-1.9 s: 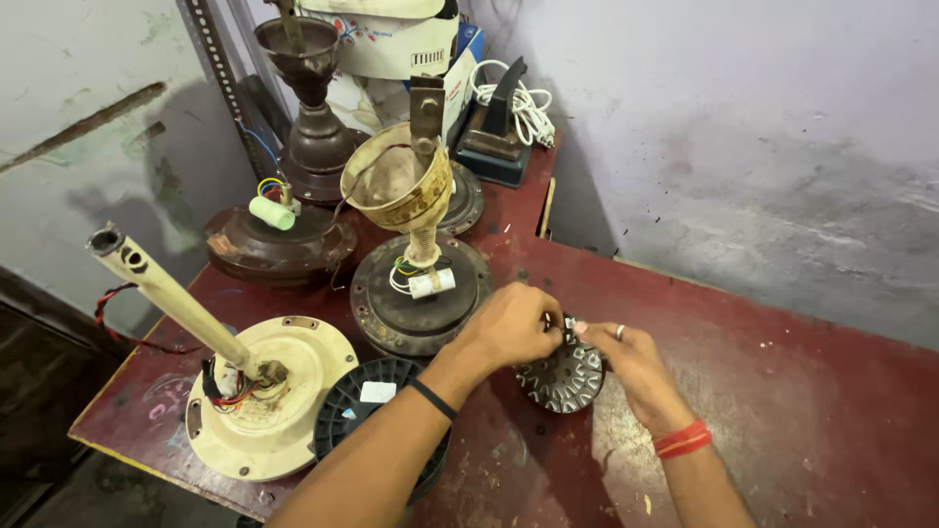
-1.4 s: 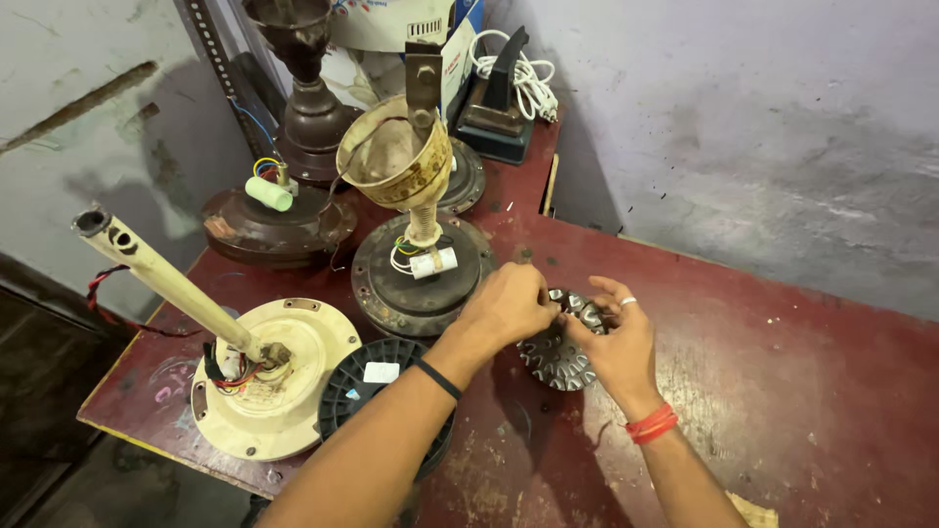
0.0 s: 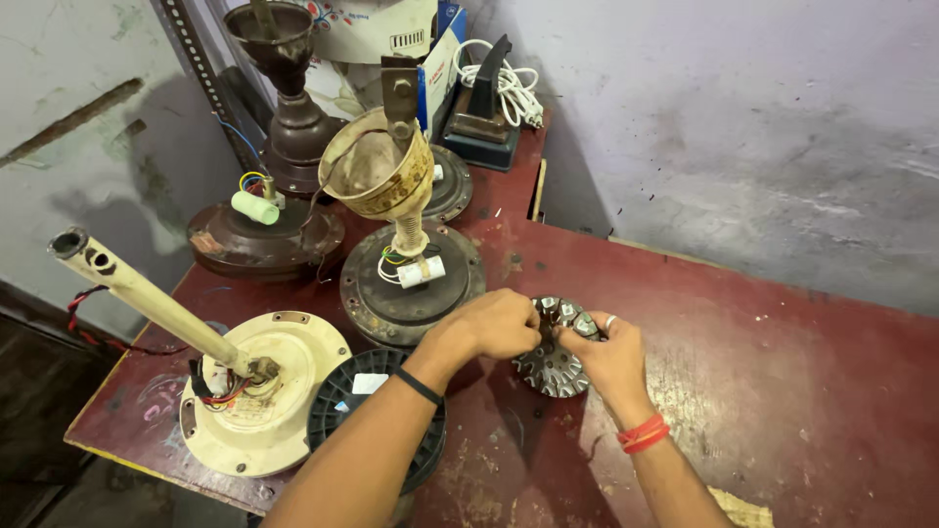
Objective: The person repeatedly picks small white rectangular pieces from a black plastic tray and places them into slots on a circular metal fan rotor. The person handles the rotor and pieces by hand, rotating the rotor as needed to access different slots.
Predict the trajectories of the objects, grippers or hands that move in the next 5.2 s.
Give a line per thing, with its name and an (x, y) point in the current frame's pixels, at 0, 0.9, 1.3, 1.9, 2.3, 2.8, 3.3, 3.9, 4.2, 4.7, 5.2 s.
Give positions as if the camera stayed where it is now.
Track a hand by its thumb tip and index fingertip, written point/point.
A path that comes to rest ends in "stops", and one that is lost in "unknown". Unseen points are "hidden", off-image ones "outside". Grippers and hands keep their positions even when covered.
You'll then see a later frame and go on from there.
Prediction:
left hand: (529, 337)/(526, 338) (550, 318)/(539, 317) (555, 310)/(536, 314) (552, 310)/(538, 320) (552, 319)/(537, 317) (558, 334)/(534, 319) (564, 336)/(535, 320) (558, 338)/(534, 318) (564, 330)/(538, 318) (561, 334)/(538, 317) (563, 331)/(550, 318)
right hand: (560, 329)/(567, 328) (564, 341)/(563, 314) (579, 340)/(577, 303) (571, 324)/(572, 305) (562, 318)/(564, 317) (569, 334)/(567, 322) (572, 336)/(575, 329) (576, 332)/(574, 332) (577, 336)/(572, 330) (572, 337)/(574, 329) (571, 342)/(575, 324)

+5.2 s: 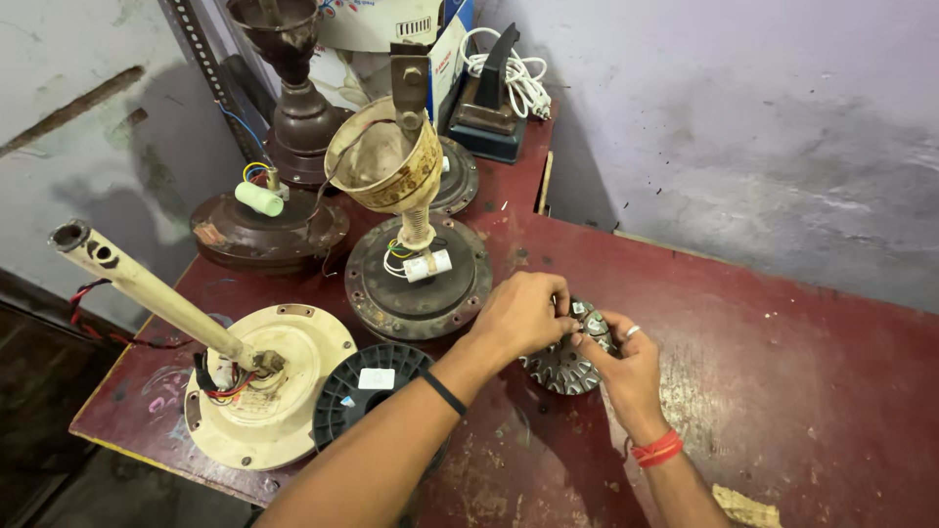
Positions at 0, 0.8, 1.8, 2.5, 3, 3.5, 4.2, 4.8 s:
left hand: (571, 327)/(558, 313) (558, 326)/(560, 317) (560, 323)/(568, 312) (556, 334)/(574, 322) (563, 324)/(555, 316) (564, 305)/(566, 277) (559, 319)/(567, 292) (559, 321)/(556, 307)

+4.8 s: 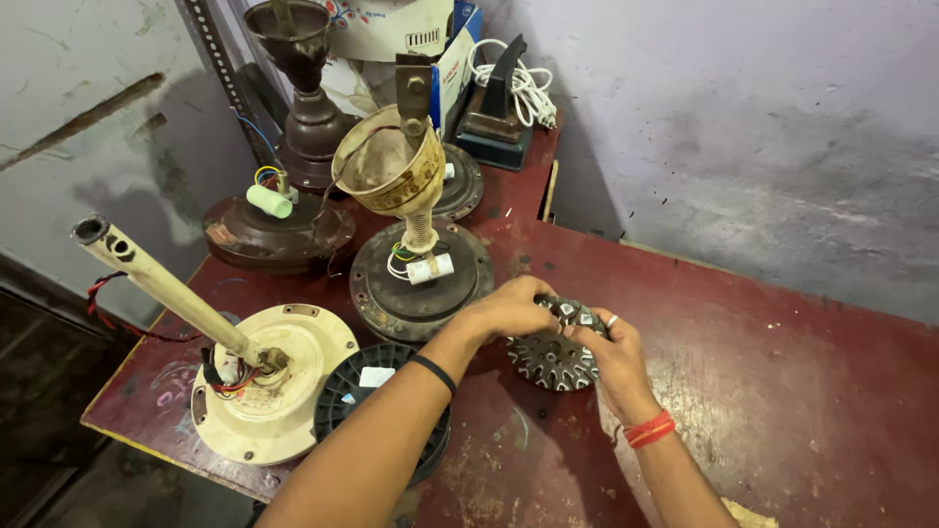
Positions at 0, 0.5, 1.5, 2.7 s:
left hand: (558, 329)/(556, 315) (556, 332)/(555, 309) (542, 338)/(529, 325) (532, 381)/(528, 389)
right hand: (571, 331)/(568, 321) (563, 331)/(569, 325) (561, 325)/(569, 327) (557, 347)/(555, 325)

